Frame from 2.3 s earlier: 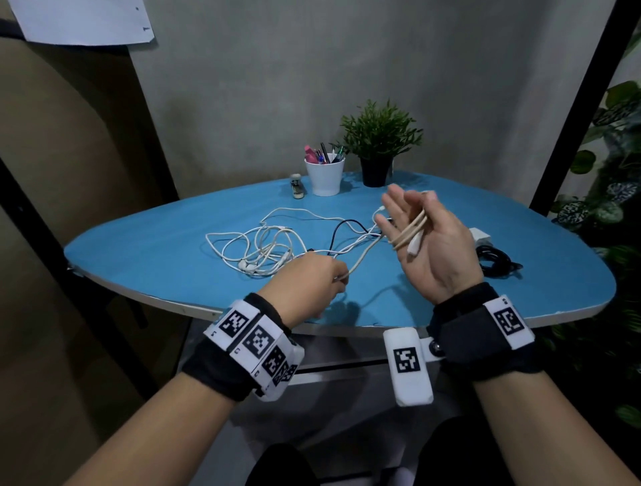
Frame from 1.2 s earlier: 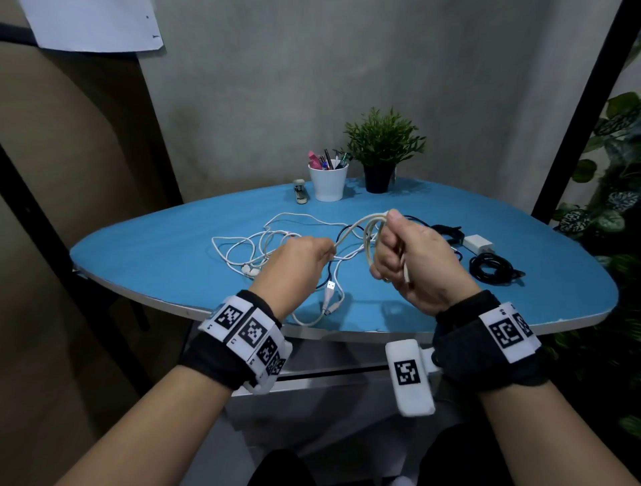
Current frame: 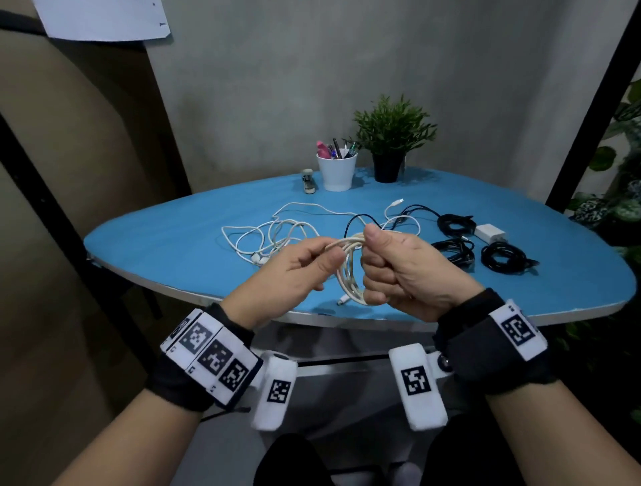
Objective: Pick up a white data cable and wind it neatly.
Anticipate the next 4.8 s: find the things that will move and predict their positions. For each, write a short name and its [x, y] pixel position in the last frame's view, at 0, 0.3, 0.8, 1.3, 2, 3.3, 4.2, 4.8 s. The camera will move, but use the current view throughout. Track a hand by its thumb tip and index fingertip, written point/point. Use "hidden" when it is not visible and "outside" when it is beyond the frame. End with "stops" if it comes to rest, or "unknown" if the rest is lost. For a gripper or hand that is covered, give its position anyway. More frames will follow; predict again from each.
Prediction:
off-white data cable: [350, 267] [343, 274] [342, 279] [342, 273] [340, 265] [350, 268] [347, 240] [353, 251]
left hand: [345, 250]/[357, 253] [343, 262]/[344, 272] [331, 249]/[330, 272] [305, 251]/[314, 256] [342, 273]/[337, 266] [320, 260]/[317, 260] [327, 270]/[328, 242] [335, 265]/[341, 251]
right hand: [365, 220]/[379, 258] [355, 232]/[360, 264] [351, 257]/[341, 268] [354, 254]/[345, 266] [354, 247]/[346, 261] [368, 260]/[350, 253] [362, 233]/[353, 219] [364, 242]/[354, 240]

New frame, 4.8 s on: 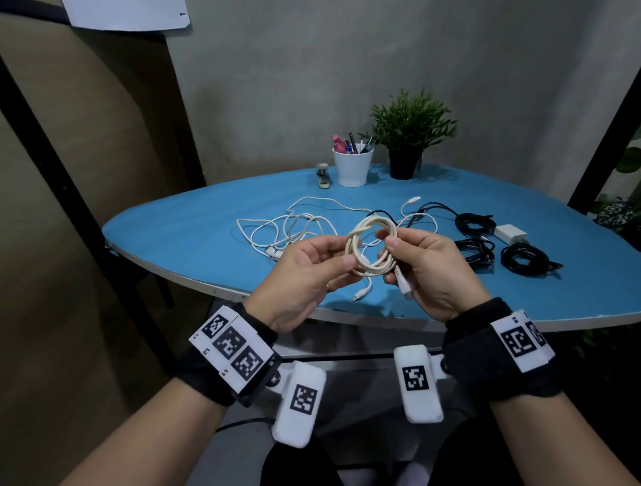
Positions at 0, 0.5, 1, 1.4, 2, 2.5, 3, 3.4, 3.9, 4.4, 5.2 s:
off-white data cable: [373, 246] [364, 251] [360, 246] [367, 248] [363, 249] [364, 243] [358, 258] [346, 259] [344, 268] [347, 271] [349, 265]
left hand: [355, 261]/[361, 247] [349, 253]/[354, 243] [343, 240]/[349, 237] [349, 246]/[357, 243] [351, 254]/[350, 262] [354, 255]/[358, 265] [341, 234]/[363, 253] [333, 228]/[340, 250] [341, 244]/[332, 270] [334, 243]/[343, 261] [330, 233]/[342, 250]
right hand: [383, 239]/[373, 236] [376, 248]/[364, 245] [373, 244]/[362, 241] [379, 243]/[364, 241] [380, 236]/[371, 232] [379, 240]/[370, 228] [374, 250]/[362, 235] [371, 263]/[360, 256] [383, 258]/[371, 256] [356, 274]/[365, 262] [353, 264]/[358, 251]

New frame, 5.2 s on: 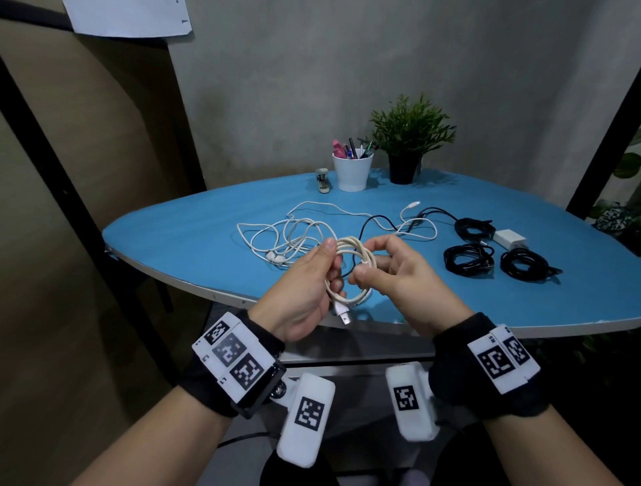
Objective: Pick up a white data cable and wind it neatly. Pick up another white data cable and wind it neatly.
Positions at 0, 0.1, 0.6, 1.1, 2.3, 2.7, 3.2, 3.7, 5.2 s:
off-white data cable: [350, 272] [348, 270] [342, 286] [362, 261] [437, 259] [430, 266] stops
bright white data cable: [292, 240] [292, 240] [292, 240] [292, 240] [360, 203] [367, 190] [394, 220] [384, 245] [379, 193]
left hand: [330, 238]/[342, 256] [330, 234]/[341, 257] [345, 242]/[333, 265] [350, 261]/[357, 264] [343, 174]/[345, 176] [353, 176]/[359, 175] [378, 220]/[388, 218] [373, 232]/[376, 236] [345, 208]/[351, 169]
right hand: [353, 270]/[358, 256] [360, 258]/[351, 258] [358, 276]/[348, 282] [376, 256]/[370, 263] [438, 251]/[438, 259] [429, 257]/[437, 251] [390, 203]/[392, 230] [390, 262]/[388, 252] [395, 227]/[406, 224]

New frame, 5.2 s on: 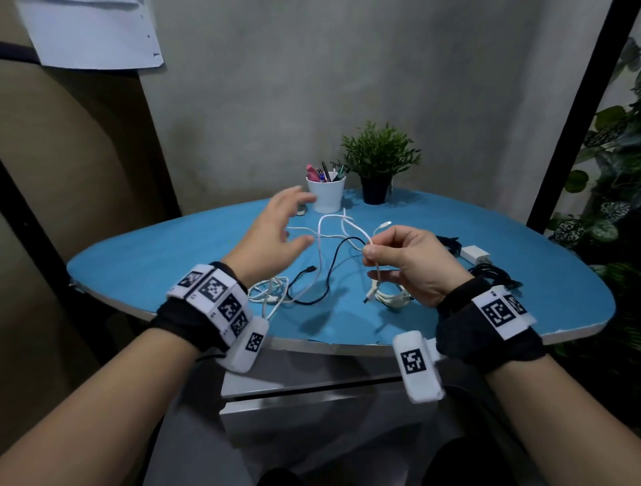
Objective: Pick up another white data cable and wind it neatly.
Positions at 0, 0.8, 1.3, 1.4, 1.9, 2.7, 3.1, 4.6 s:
bright white data cable: [339, 222] [362, 246] [345, 253] [336, 239] [378, 250] [325, 226] [366, 233] [384, 242]
left hand: [314, 233]/[318, 197] [334, 288]/[337, 290] [324, 242]/[322, 247] [319, 225]/[317, 231] [361, 284]/[356, 284] [301, 212]/[288, 211] [329, 256]/[331, 251] [335, 300]/[335, 303]
right hand: [362, 251]/[372, 247] [394, 220]/[393, 206] [383, 261]/[362, 250] [365, 253]/[351, 260] [408, 209]/[396, 225] [358, 244]/[361, 268] [396, 206]/[386, 233] [401, 205]/[382, 205]

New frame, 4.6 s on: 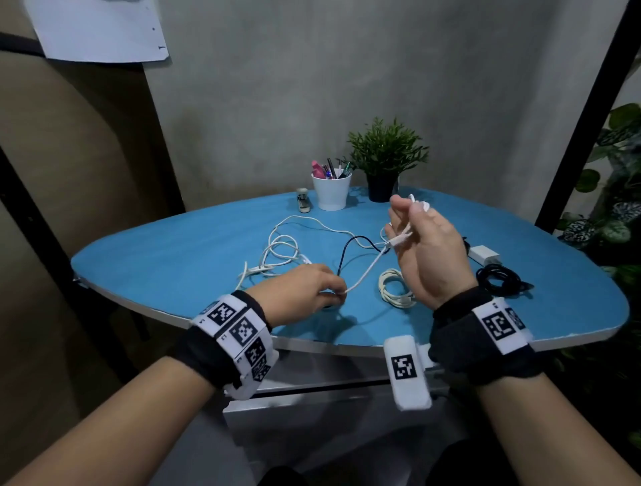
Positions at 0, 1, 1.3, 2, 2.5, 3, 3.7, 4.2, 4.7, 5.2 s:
bright white data cable: [393, 241] [361, 257] [327, 266] [341, 271] [331, 276] [332, 275] [358, 260] [345, 258] [339, 260] [333, 297]
left hand: [341, 299]/[342, 303] [337, 253]/[360, 262] [306, 241]/[312, 273] [290, 271]/[298, 280] [310, 263]/[325, 278] [331, 313]/[324, 293] [300, 280]/[293, 283] [292, 256]/[291, 262] [337, 282]/[347, 298] [320, 254]/[331, 283]
right hand: [411, 203]/[393, 203] [375, 221]/[366, 245] [344, 264]/[333, 271] [359, 270]/[352, 276] [349, 278]/[344, 287] [347, 272]/[343, 275] [378, 251]/[368, 254] [362, 256]/[353, 267] [363, 251]/[347, 257] [342, 274]/[341, 268]

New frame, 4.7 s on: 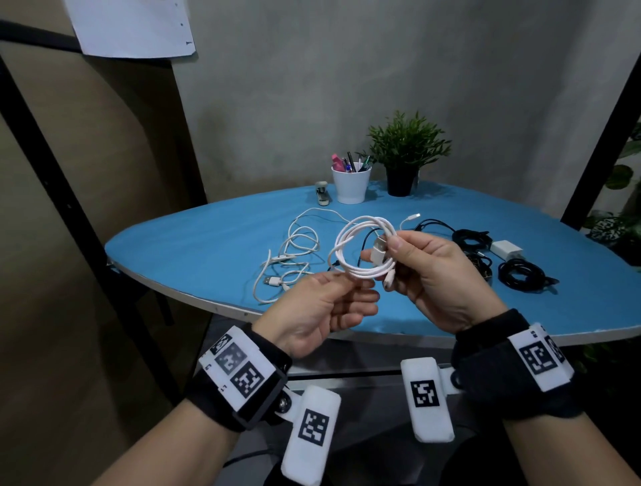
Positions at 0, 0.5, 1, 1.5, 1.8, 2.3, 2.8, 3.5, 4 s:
bright white data cable: [365, 248] [358, 283] [352, 279] [351, 271] [362, 283] [351, 303] [363, 291] [352, 294] [362, 289]
left hand: [362, 269]/[371, 284] [347, 240]/[356, 270] [340, 245]/[332, 277] [337, 238]/[326, 270] [353, 253]/[347, 290] [343, 278]/[358, 289] [355, 269]/[366, 274] [359, 264]/[364, 256] [350, 285]/[354, 276]
right hand: [388, 239]/[373, 244] [367, 261]/[366, 255] [355, 279]/[355, 272] [385, 248]/[389, 255] [382, 252]/[383, 258] [366, 263]/[372, 269] [385, 250]/[387, 258] [359, 274]/[353, 260] [367, 270]/[360, 255]

